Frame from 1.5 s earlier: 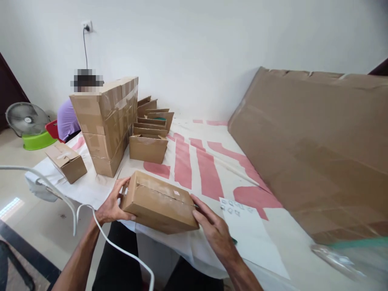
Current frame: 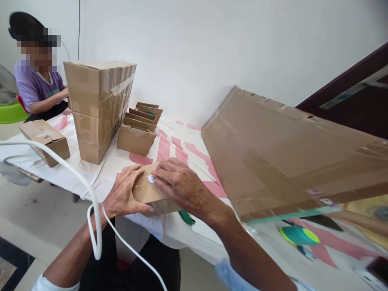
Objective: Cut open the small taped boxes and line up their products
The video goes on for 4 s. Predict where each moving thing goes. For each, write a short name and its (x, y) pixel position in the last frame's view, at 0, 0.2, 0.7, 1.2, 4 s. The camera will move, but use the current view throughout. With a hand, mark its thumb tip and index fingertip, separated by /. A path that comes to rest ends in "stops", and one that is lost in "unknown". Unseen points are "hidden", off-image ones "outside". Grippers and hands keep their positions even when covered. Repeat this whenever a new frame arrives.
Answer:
small white sticker: (150, 178) (151, 180) hidden hidden (211, 197)
right hand: (155, 178)/(153, 183) (151, 181)/(154, 184) (153, 177)/(154, 184) (154, 176)/(153, 182) (211, 199)/(209, 201)

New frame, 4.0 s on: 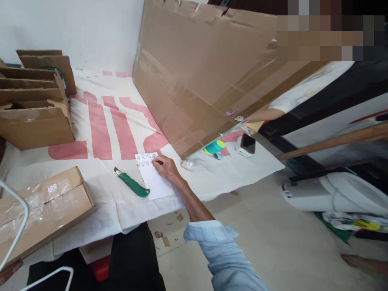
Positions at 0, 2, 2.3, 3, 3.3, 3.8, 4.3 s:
small taped cardboard box: hidden (16, 238) (29, 229) (45, 231) (44, 240) (44, 247) (45, 244)
green utility knife: (132, 184) (132, 184) (128, 179) (131, 177) (113, 184) (55, 219) (40, 215)
right hand: (154, 162)/(152, 165) (137, 184)/(133, 181) (132, 190)/(130, 184) (135, 190)/(132, 184) (110, 207)/(108, 200) (13, 268)/(22, 259) outside/(30, 238)

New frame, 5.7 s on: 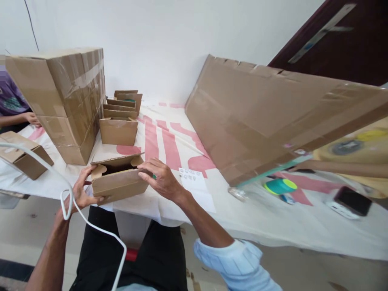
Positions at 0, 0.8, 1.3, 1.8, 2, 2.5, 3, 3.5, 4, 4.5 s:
small taped cardboard box: (119, 179) (120, 181) (119, 181) (120, 159) (116, 154) (134, 156) stops
green utility knife: (153, 175) (160, 183) (165, 187) stops
yellow snack box: hidden (123, 180) (121, 178) (153, 137) (150, 151) (139, 170) (134, 180) (133, 181) (134, 180) (137, 178)
left hand: (102, 196)/(96, 166) (102, 198)/(96, 165) (105, 197)/(96, 165) (110, 167)/(101, 142) (109, 168)/(98, 144) (124, 178)/(118, 161) (127, 187)/(118, 177) (125, 189)/(116, 176) (125, 190)/(119, 175) (126, 188)/(119, 168)
right hand: (139, 172)/(135, 171) (137, 183)/(136, 186) (132, 180)/(127, 175) (178, 137)/(174, 127) (176, 148)/(170, 141) (164, 158)/(155, 150) (146, 180)/(142, 173) (148, 182)/(143, 175) (149, 179)/(145, 175) (155, 177)/(148, 172)

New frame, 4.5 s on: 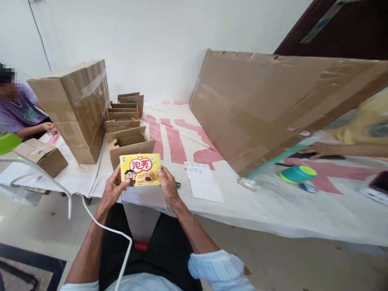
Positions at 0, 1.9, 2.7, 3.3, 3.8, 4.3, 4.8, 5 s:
small taped cardboard box: (130, 146) (126, 170) (124, 157) (123, 156) (121, 146) (122, 137) (125, 128) (125, 125)
green utility knife: (177, 184) (177, 184) (177, 184) (177, 184) (161, 173) (163, 171) stops
yellow snack box: (141, 170) (152, 144) (125, 135) (125, 135) hidden hidden hidden hidden
left hand: (131, 179)/(125, 163) (107, 186)/(103, 157) (108, 171)/(103, 148) (123, 178)/(122, 181) (124, 160)/(123, 166) (125, 149)/(124, 155) (128, 138)/(128, 144) (129, 135)/(129, 141)
right hand: (157, 168)/(152, 166) (160, 153)/(163, 148) (135, 144)/(139, 143) (146, 156)/(145, 156) (161, 179)/(159, 174) (164, 178)/(161, 173) stops

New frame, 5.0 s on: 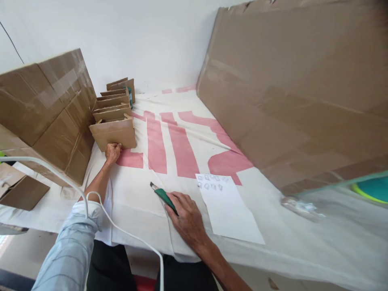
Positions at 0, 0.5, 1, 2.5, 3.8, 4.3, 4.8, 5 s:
small taped cardboard box: (21, 188) (21, 188) (21, 188) (25, 193) (52, 201) (106, 210) (112, 208) (122, 202)
left hand: (120, 144)/(122, 150) (127, 155)/(125, 154) (121, 190)/(123, 184) (22, 204)/(12, 194) (21, 210)/(9, 200) (68, 243)/(65, 203) (81, 245)/(84, 200) (94, 243)/(91, 197)

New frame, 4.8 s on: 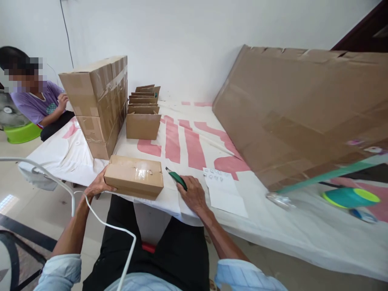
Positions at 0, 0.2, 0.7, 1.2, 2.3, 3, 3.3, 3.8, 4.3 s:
small taped cardboard box: (134, 177) (144, 174) (149, 176) (158, 175) (148, 173) (148, 171) (142, 175) (148, 175) (149, 175)
green utility knife: (177, 178) (179, 180) (184, 184) hidden (181, 184) (181, 191) stops
left hand: (117, 189)/(117, 164) (126, 190)/(123, 163) (129, 192)/(126, 161) (138, 193)/(131, 160) (129, 191)/(124, 163) (134, 188)/(124, 161) (138, 190)/(127, 161) (144, 189)/(134, 158) (145, 189)/(135, 158)
right hand: (178, 183)/(177, 178) (179, 183)/(177, 178) (181, 184)/(177, 178) (183, 187)/(180, 179) (177, 183)/(176, 179) (181, 159)/(176, 157) (137, 160)/(134, 161) (138, 166)/(139, 169) (132, 162)/(136, 167)

